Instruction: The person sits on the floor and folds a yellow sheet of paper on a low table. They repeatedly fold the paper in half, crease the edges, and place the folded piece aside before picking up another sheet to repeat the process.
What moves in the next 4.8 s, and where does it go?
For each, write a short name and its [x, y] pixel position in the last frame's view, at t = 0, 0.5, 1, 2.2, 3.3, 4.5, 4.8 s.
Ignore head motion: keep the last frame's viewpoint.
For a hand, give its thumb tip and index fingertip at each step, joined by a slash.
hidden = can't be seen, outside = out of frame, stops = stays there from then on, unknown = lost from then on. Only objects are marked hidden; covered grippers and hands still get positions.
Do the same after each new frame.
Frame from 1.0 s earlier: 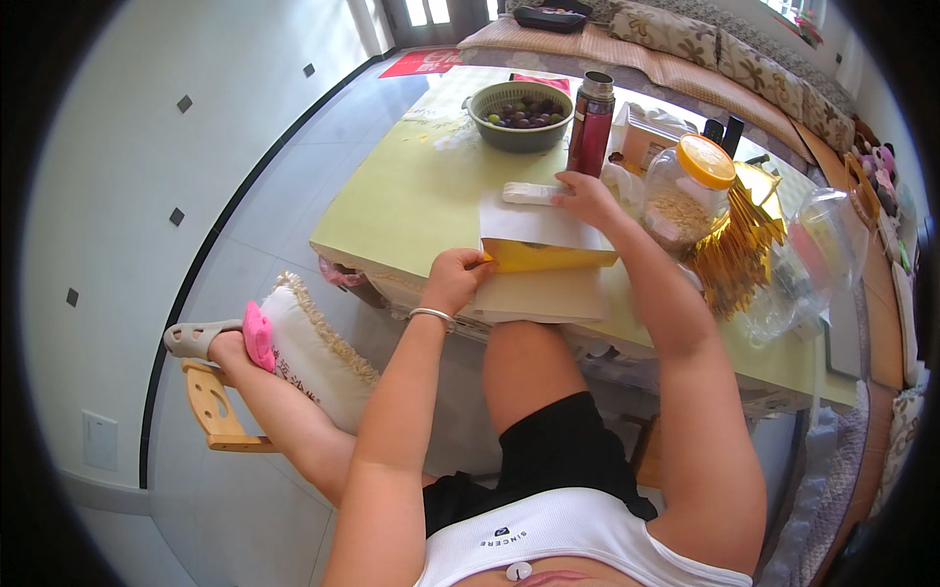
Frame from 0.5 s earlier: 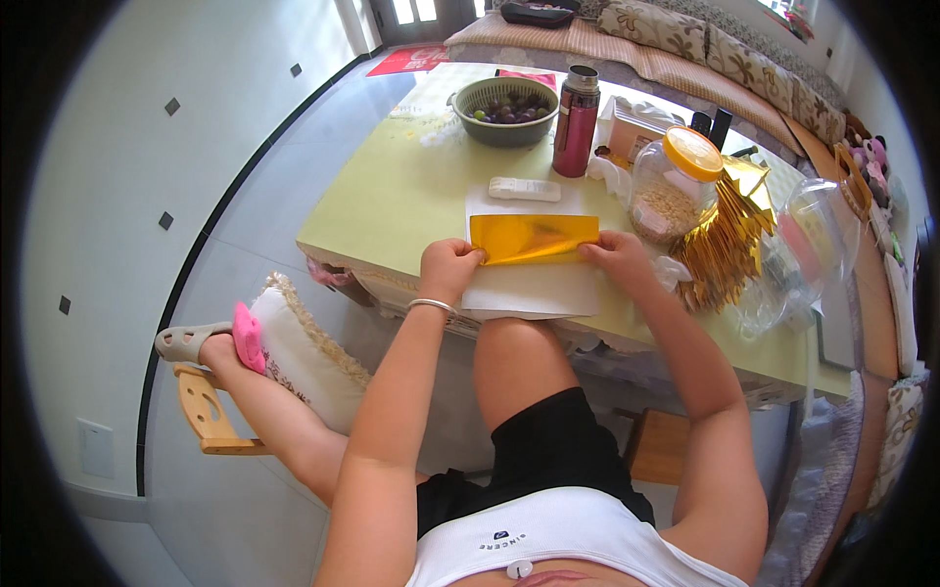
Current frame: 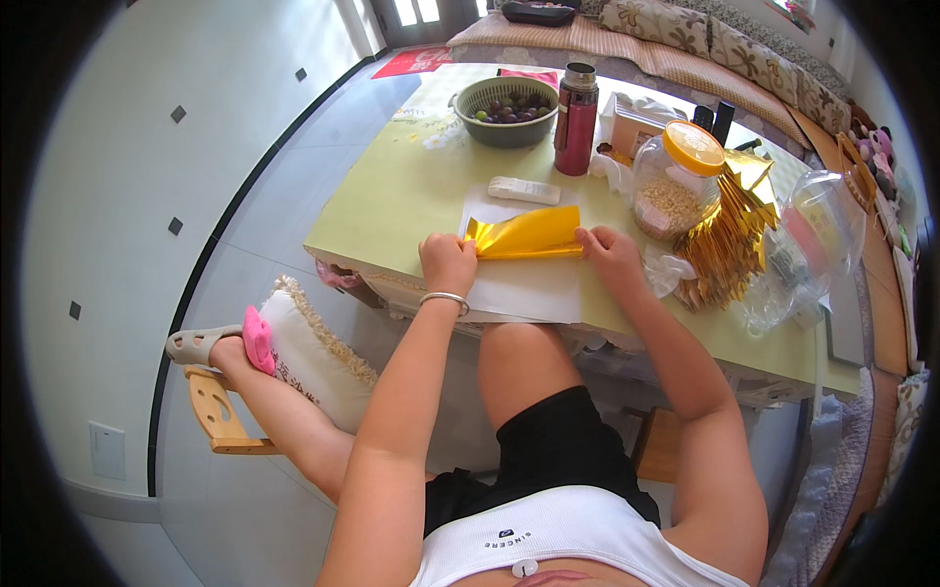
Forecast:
left hand: [472, 242]/[461, 251] [474, 238]/[460, 246] [477, 239]/[459, 247] [502, 247]/[505, 230] [502, 288]/[467, 236] [467, 240]/[465, 237] [466, 239]/[466, 242]
right hand: [577, 236]/[585, 251] [570, 254]/[581, 257] [570, 256]/[582, 258] [571, 259]/[569, 242] [537, 302]/[552, 247] [570, 229]/[570, 220] [570, 225]/[568, 230]

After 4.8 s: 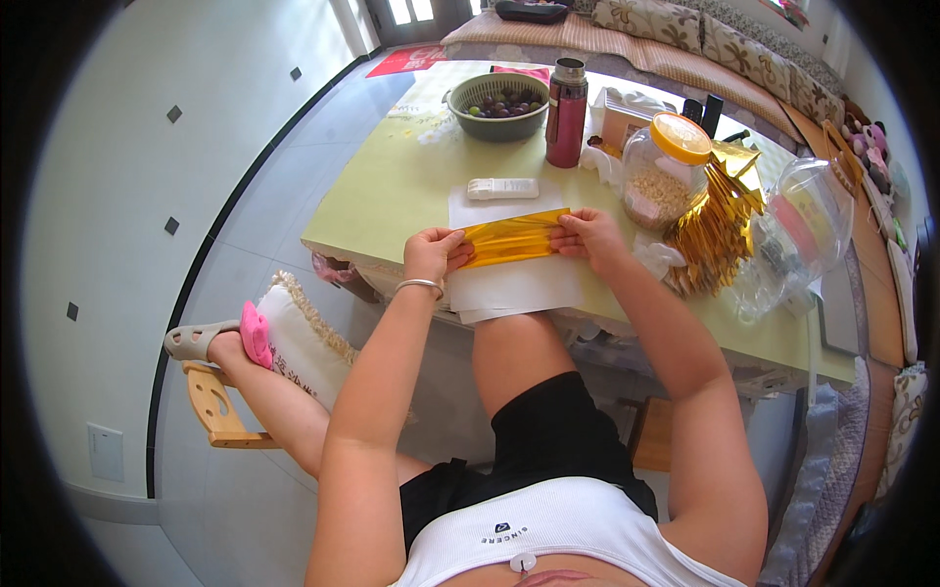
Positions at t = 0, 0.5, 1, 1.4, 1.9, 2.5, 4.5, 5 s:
gold foil paper sheet with white back: [513, 238] [513, 247] [518, 252] [520, 251] [510, 254] [514, 255] [511, 271] [531, 255]
left hand: [460, 231]/[460, 234] [466, 250]/[460, 257] [472, 259]/[455, 262] [488, 263]/[509, 251] [464, 272]/[477, 256] [503, 294]/[481, 258] [465, 256]/[480, 252] [527, 317]/[522, 270]
right hand: [562, 216]/[560, 221] [562, 234]/[566, 244] [564, 242]/[571, 252] [567, 243]/[577, 236] [521, 297]/[523, 250] [550, 277]/[550, 243] [556, 270]/[539, 236] [563, 293]/[558, 275]

